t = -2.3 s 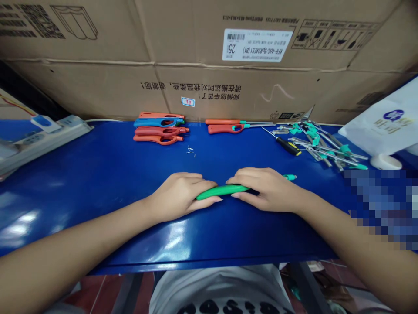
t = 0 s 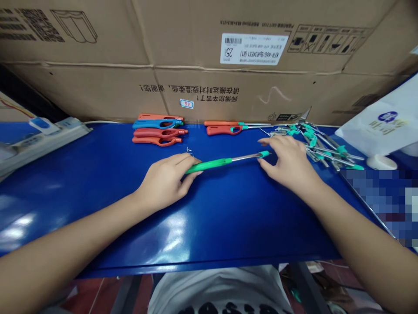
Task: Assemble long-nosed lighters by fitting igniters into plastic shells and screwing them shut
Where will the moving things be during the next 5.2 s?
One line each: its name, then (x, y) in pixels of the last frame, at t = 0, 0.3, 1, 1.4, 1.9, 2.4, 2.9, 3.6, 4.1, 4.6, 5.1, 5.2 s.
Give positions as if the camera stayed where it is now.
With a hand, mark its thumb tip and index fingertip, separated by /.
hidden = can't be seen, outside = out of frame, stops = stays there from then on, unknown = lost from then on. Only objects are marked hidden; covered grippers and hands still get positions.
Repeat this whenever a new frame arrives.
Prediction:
green long-nosed lighter: (209, 165) (210, 166) (214, 178) (211, 180) (211, 185) (211, 183) (212, 188) (211, 182) (214, 182) (225, 178) stops
left hand: (198, 171)/(200, 168) (197, 171)/(200, 167) (204, 180)/(213, 171) (210, 187)/(208, 185) (212, 195)/(213, 191) (215, 192)/(210, 199) (214, 197)/(213, 198) (213, 190)/(211, 191) (210, 188)/(216, 179) (210, 187)/(213, 174) stops
right hand: (261, 158)/(257, 145) (258, 160)/(254, 161) (242, 179)/(240, 182) (244, 179)/(237, 176) (243, 184)/(240, 184) (246, 182)/(239, 179) (245, 186)/(239, 185) (240, 185)/(236, 181) (238, 185)/(238, 183) (252, 174)/(251, 172) (268, 149)/(271, 145) (279, 149)/(283, 140)

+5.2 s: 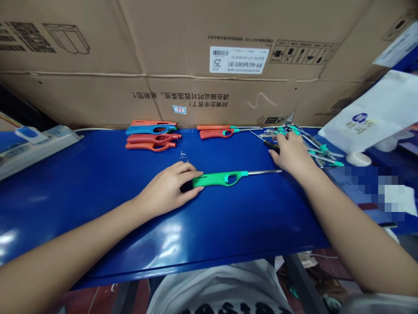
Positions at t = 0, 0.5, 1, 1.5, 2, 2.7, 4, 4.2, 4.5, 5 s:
green long-nosed lighter: (217, 180) (219, 179) (219, 182) (218, 184) (215, 186) (232, 200) (234, 201) stops
black and yellow screwdriver: (272, 146) (272, 144) (273, 131) (199, 131) (193, 141) (246, 145) (244, 155) (243, 159) (239, 171) (248, 165)
tiny metal screw: hidden hidden hidden (177, 162) (176, 162) (206, 189) (210, 192) (210, 196) (213, 204) (209, 201)
left hand: (203, 187)/(206, 175) (204, 187)/(208, 174) (206, 194)/(210, 179) (204, 198)/(209, 182) (204, 198)/(210, 183) (215, 215)/(223, 196) (213, 197)/(214, 197) (213, 199)/(214, 200) (215, 208)/(219, 209) (219, 216)/(225, 189)
right hand: (268, 150)/(272, 142) (271, 148)/(273, 143) (262, 131)/(267, 130) (194, 133)/(205, 130) (193, 148)/(198, 142) (247, 131)/(248, 139) (245, 143)/(246, 148) (243, 154)/(244, 154) (238, 179)/(238, 163) (236, 178)/(255, 146)

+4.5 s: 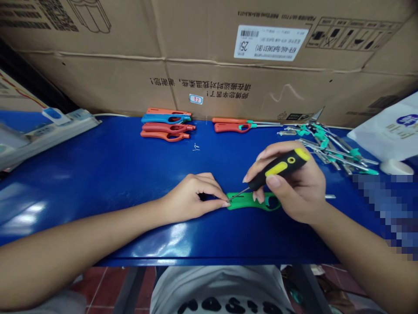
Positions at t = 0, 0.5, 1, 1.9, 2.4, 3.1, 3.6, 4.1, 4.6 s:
green long-nosed lighter: (248, 201) (252, 201) (258, 194) (256, 188) stops
black and yellow screwdriver: (276, 170) (291, 163) (292, 148) (282, 155) (277, 159) (276, 164) (281, 171) (277, 168) (274, 168)
left hand: (229, 206)/(233, 207) (233, 214)/(241, 187) (241, 205)/(247, 187) (246, 203)/(252, 185) (246, 202)/(252, 186) (246, 203)/(252, 186) (247, 203)/(252, 188) stops
right hand: (265, 178)/(265, 160) (260, 176)/(299, 141) (267, 158)/(293, 118) (259, 166)/(279, 132) (256, 173)/(277, 135) (257, 171)/(270, 145) (269, 173)/(272, 149) (288, 166)/(270, 142) (281, 171)/(264, 143)

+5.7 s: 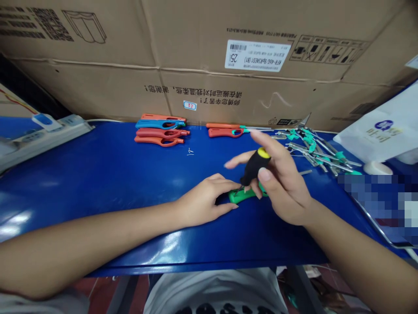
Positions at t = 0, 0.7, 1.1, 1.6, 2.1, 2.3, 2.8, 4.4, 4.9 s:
black and yellow screwdriver: (255, 167) (260, 182) (260, 178) (264, 171) (261, 173) (260, 174) (266, 174) (265, 171) (263, 171)
right hand: (257, 173)/(250, 136) (253, 192)/(253, 166) (273, 179)/(257, 164) (252, 174)/(252, 159) unknown

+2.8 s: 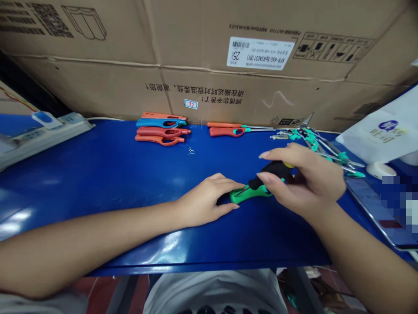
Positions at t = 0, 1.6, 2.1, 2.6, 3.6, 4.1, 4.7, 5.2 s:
green long-nosed lighter: (250, 193) (253, 194) (253, 194) (249, 193) (225, 122) (230, 122) (237, 124) (233, 124)
black and yellow screwdriver: (269, 174) (269, 171) (268, 171) (283, 154) (296, 140) (288, 143) stops
left hand: (240, 207)/(249, 192) (241, 206)/(250, 196) (241, 207)/(249, 200) (227, 205)/(241, 184) (212, 125)/(219, 123) (222, 124)/(226, 123) (234, 138)/(236, 131) (226, 135)/(233, 130)
right hand: (260, 176)/(254, 158) (252, 177)/(248, 159) (250, 181)/(251, 164) unknown

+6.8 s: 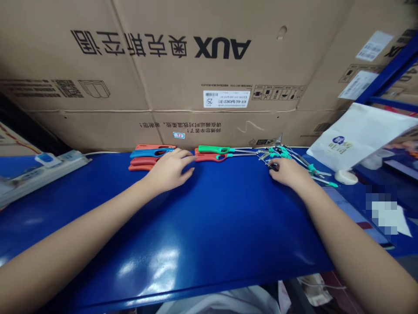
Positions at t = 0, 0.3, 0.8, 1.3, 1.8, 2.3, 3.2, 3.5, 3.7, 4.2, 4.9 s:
black and yellow screwdriver: (273, 166) (269, 168) (263, 167) (272, 177) stops
red lighter shell half: (142, 161) (162, 163) (157, 162) (200, 199) (211, 201) (209, 199) (210, 192) (218, 209) (218, 225) (217, 220) (215, 218)
red lighter shell half: hidden hidden hidden (201, 203) (213, 204) (211, 202) (214, 200) (211, 197) (211, 197) (208, 199) (214, 198)
left hand: (193, 168)/(199, 160) (162, 172)/(168, 161) (155, 169)/(156, 167) (198, 207)/(200, 206) (200, 209)/(206, 192) (201, 209)/(204, 191) (202, 207)/(202, 188) (202, 206)/(205, 190) (202, 207)/(205, 191) (203, 212)/(212, 202) (199, 213)/(212, 203)
right hand: (271, 172)/(267, 167) (267, 173)/(264, 169) (256, 167)/(254, 165) (226, 204)/(218, 190) (230, 211)/(236, 207) (228, 207)/(231, 208) (228, 188)/(233, 192) (230, 194)/(238, 201) (230, 207)/(240, 209) (232, 210)/(224, 200) (231, 211)/(231, 206)

